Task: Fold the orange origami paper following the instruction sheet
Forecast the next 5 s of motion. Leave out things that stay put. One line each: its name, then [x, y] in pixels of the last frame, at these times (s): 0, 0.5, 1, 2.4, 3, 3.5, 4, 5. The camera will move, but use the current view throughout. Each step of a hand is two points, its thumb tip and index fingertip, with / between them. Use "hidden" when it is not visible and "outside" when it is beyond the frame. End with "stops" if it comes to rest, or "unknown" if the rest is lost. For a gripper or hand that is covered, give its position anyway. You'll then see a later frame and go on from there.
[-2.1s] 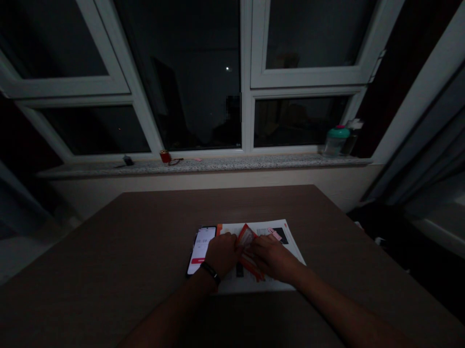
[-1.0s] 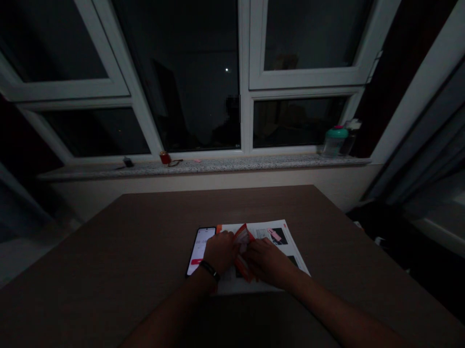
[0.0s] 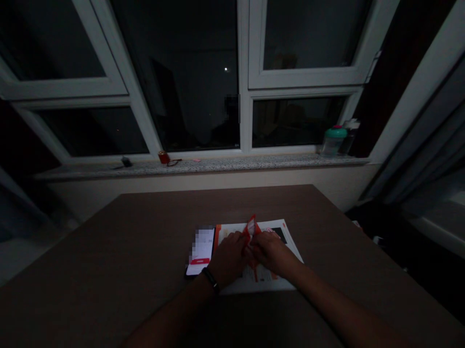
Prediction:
left hand: [250, 252]/[251, 245] [256, 258]/[257, 242] [259, 264]/[260, 245] [261, 280]/[258, 256] [263, 282]/[260, 261] [263, 285]/[263, 263] [263, 288]/[263, 267] [264, 292]/[263, 266]

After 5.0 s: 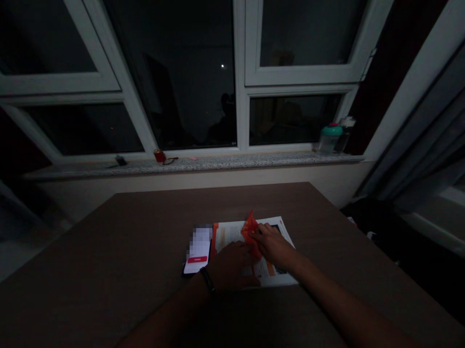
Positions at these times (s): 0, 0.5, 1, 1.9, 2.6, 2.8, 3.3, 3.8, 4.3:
left hand: [261, 288]/[261, 263] [258, 275]/[258, 259] [250, 264]/[253, 252] [259, 281]/[259, 260] [259, 281]/[258, 262] [257, 275]/[257, 256] [258, 279]/[258, 261] [259, 289]/[259, 265] [261, 281]/[257, 259]

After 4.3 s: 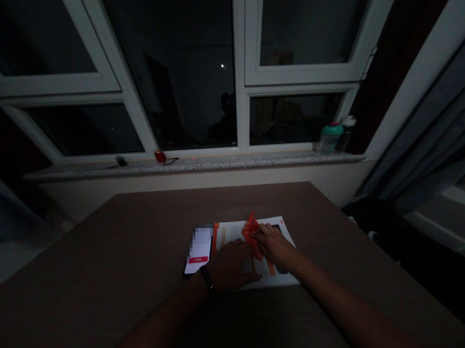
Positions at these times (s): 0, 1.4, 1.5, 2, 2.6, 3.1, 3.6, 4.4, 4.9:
left hand: [262, 281]/[258, 259] [251, 259]/[249, 242] [250, 259]/[249, 242] [250, 266]/[249, 243] [250, 261]/[249, 245] [252, 262]/[251, 247] [248, 262]/[252, 247] [251, 266]/[250, 250] [254, 271]/[254, 253]
right hand: [259, 244]/[249, 237] [255, 253]/[248, 236] [255, 253]/[248, 235] [256, 256]/[250, 238] [256, 254]/[249, 238] [256, 246]/[249, 238] stops

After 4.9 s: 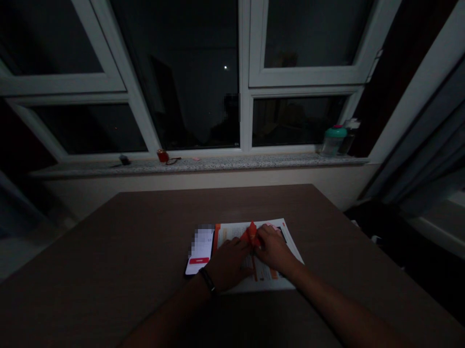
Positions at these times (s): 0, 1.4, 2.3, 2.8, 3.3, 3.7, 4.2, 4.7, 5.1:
left hand: [255, 273]/[255, 255] [249, 260]/[251, 252] [260, 283]/[259, 251] [259, 280]/[260, 252] [243, 252]/[247, 244] [246, 247]/[243, 249] [248, 248]/[248, 248] stops
right hand: [258, 245]/[257, 242] [266, 247]/[254, 237] [261, 246]/[255, 240] [262, 247]/[256, 241] [270, 241]/[257, 236] [259, 245]/[258, 249] [256, 246]/[250, 243] stops

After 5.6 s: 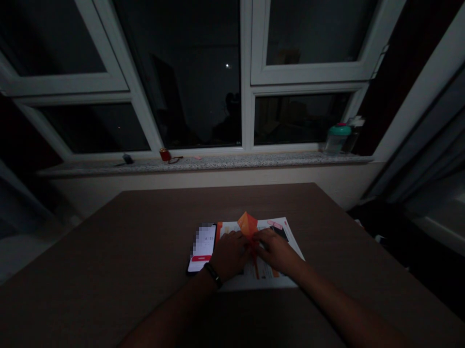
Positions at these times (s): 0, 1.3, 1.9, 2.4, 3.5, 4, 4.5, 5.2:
left hand: [250, 249]/[250, 247] [247, 259]/[252, 248] [250, 257]/[251, 248] [250, 257]/[253, 252] [254, 266]/[251, 252] [249, 256]/[252, 245] [254, 268]/[252, 246] [248, 248]/[251, 248]
right hand: [257, 247]/[252, 244] [257, 255]/[251, 242] [257, 263]/[249, 240] [260, 250]/[250, 241] [258, 252]/[250, 241] [257, 252]/[249, 241] [258, 265]/[250, 240] [259, 251]/[249, 242]

